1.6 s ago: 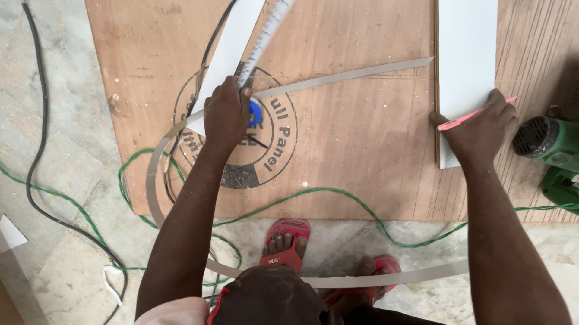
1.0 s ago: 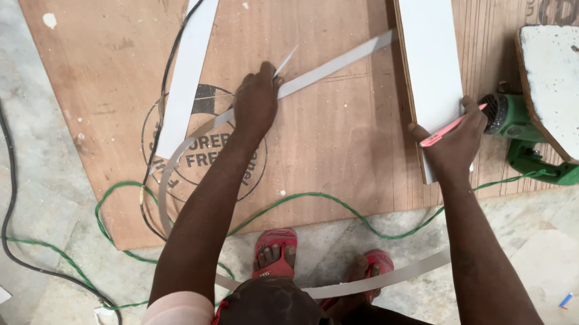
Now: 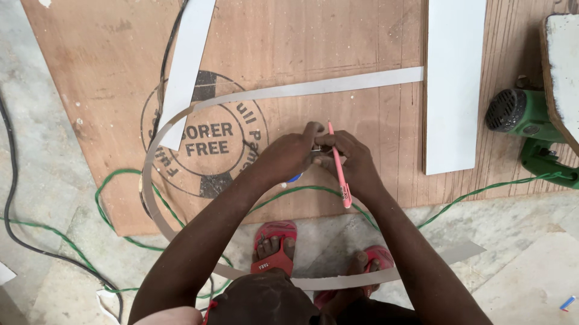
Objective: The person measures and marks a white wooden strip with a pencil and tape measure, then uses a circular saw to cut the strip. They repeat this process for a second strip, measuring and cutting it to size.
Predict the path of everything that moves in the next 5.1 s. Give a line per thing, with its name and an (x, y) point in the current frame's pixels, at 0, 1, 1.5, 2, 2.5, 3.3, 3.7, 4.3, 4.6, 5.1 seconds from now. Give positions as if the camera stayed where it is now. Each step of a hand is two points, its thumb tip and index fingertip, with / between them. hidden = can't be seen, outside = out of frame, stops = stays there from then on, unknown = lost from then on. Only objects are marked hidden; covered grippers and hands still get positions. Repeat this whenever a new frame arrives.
blue tape measure: (296, 175) (273, 96) (275, 105) (241, 114) (240, 119) (323, 95) (317, 112) (312, 113) (313, 113) (317, 100)
pink pencil: (338, 165) (437, 106) (460, 90) (459, 71) (415, 99) (386, 115) stops
wide white laminated board: (454, 63) (468, 64) (477, 60) (483, 46) (480, 72) stops
long curved white edge strip: (152, 152) (146, 139) (128, 134) (106, 145) (104, 152) (128, 138) (127, 136) (127, 139) stops
left hand: (317, 158)/(317, 131) (287, 87)/(283, 88) (291, 79)/(287, 81) (256, 91)/(252, 92) (257, 90)/(252, 92) (335, 80)/(325, 84) (336, 79)/(327, 84) (331, 79)/(320, 82) stops
right hand: (317, 159)/(318, 144) (435, 100)/(440, 86) (440, 97)/(475, 74) (449, 78)/(470, 58) (422, 91)/(423, 83) (392, 113)/(394, 84) stops

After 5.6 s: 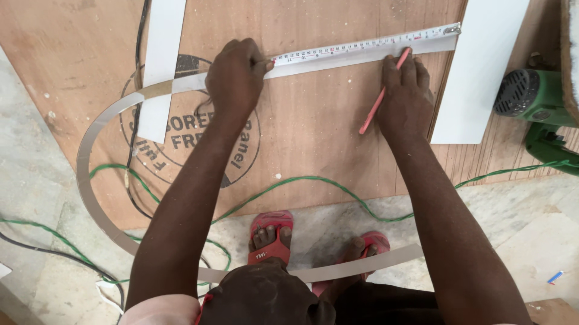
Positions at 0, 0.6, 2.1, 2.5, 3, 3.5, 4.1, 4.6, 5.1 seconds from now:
blue tape measure: (261, 77) (273, 83) (266, 100) (273, 81) (273, 81) (273, 79) (272, 80) (273, 80) (265, 100)
pink pencil: (384, 92) (388, 93) (407, 88) (428, 110) (376, 70) (369, 69) stops
long curved white edge strip: (85, 149) (82, 150) (83, 149) (81, 156) (78, 163) stops
right hand: (386, 88)/(391, 57) (388, 83)/(392, 61) (386, 90)/(421, 57) (418, 77)/(424, 61) (337, 66)/(338, 65) (333, 67)/(333, 65) stops

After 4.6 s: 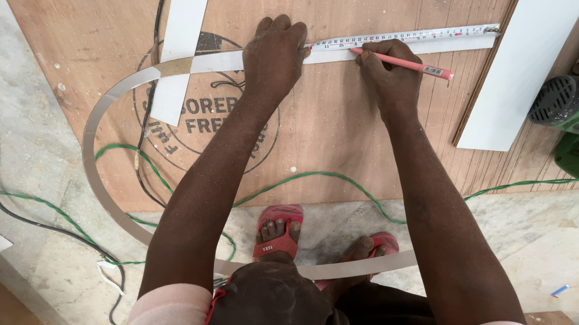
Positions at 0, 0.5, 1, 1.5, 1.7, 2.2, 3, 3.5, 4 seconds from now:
blue tape measure: (300, 63) (290, 84) stops

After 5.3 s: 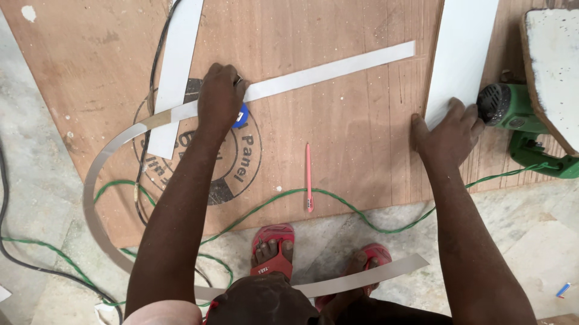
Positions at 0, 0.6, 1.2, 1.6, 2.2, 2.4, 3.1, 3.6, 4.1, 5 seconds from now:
blue tape measure: (240, 116) (298, 80) stops
wide white laminated board: (464, 45) (454, 32) (469, 58) (522, 44) (555, 45) (399, 43) (343, 24) (345, 10) stops
long curved white edge strip: (90, 181) (106, 187) (140, 136) (142, 129) (142, 129) (141, 127) (148, 113) (157, 109) (162, 106) (162, 106)
left hand: (247, 84)/(236, 86) (253, 83)/(245, 86) (314, 56)/(306, 49) (303, 51)/(293, 45) (308, 47)/(298, 43) (306, 42)/(297, 39) (311, 70)/(303, 30) (310, 71)/(294, 24) (310, 71)/(292, 22) (308, 71)/(293, 19)
right hand: (414, 121)/(455, 103) (411, 85)/(457, 69) (418, 126)/(462, 108) (453, 129)/(503, 105) (459, 119)/(530, 103) (368, 134)/(404, 102) (324, 136)/(344, 103) stops

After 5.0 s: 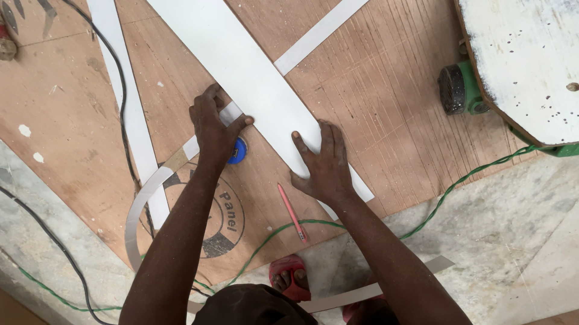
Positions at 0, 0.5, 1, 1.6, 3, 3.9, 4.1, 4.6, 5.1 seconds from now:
wide white laminated board: (245, 74) (244, 74) (246, 74) (245, 75) (234, 34) (225, 23) (228, 28) (237, 36) (239, 42)
long curved white edge strip: (133, 215) (132, 216) (132, 214) (131, 215) (180, 237) stops
green circular saw: (516, 81) (516, 81) (516, 81) (516, 81) (516, 81) (575, 9) outside (440, 67) (388, 73)
left hand: (255, 122)/(219, 87) (254, 122)/(218, 88) (255, 122)/(219, 88) (254, 122)/(219, 87) (305, 118)/(258, 40) (306, 118)/(260, 40) (304, 121)/(261, 43) (308, 121)/(265, 47) (310, 123)/(264, 50)
right hand: (292, 174)/(296, 134) (292, 174)/(293, 134) (292, 175)/(295, 135) (291, 175)/(293, 134) (327, 156)/(337, 130) outside outside (461, 102)/(457, 83) (416, 122)/(412, 97)

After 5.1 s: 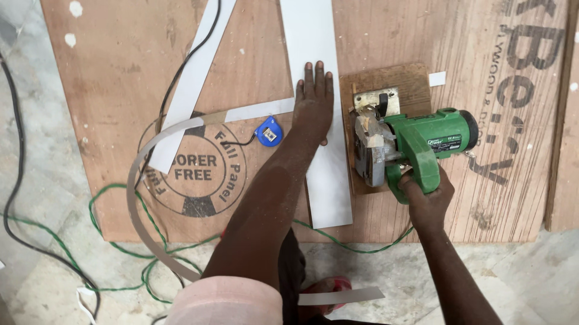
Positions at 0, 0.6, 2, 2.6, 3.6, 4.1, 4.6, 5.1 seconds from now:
wide white laminated board: (312, 56) (307, 56) (313, 73) (315, 72) (316, 75) (318, 78) (316, 75) (307, 95)
green circular saw: (405, 140) (380, 131) (374, 109) (381, 100) (383, 116) (381, 119) (391, 122) (396, 132)
left hand: (323, 142)/(326, 72) (316, 93)/(322, 67) (306, 100)/(322, 65) (320, 102)/(322, 57) (318, 108)/(322, 59) (317, 98)/(323, 61) (316, 130)/(328, 58) (308, 137)/(319, 64)
right hand: (408, 179)/(412, 163) (389, 167)/(388, 156) (387, 145)/(383, 134) (392, 141)/(386, 126) (395, 153)/(393, 146) (392, 156)/(389, 145) (389, 156)/(392, 146) (391, 163)/(397, 150)

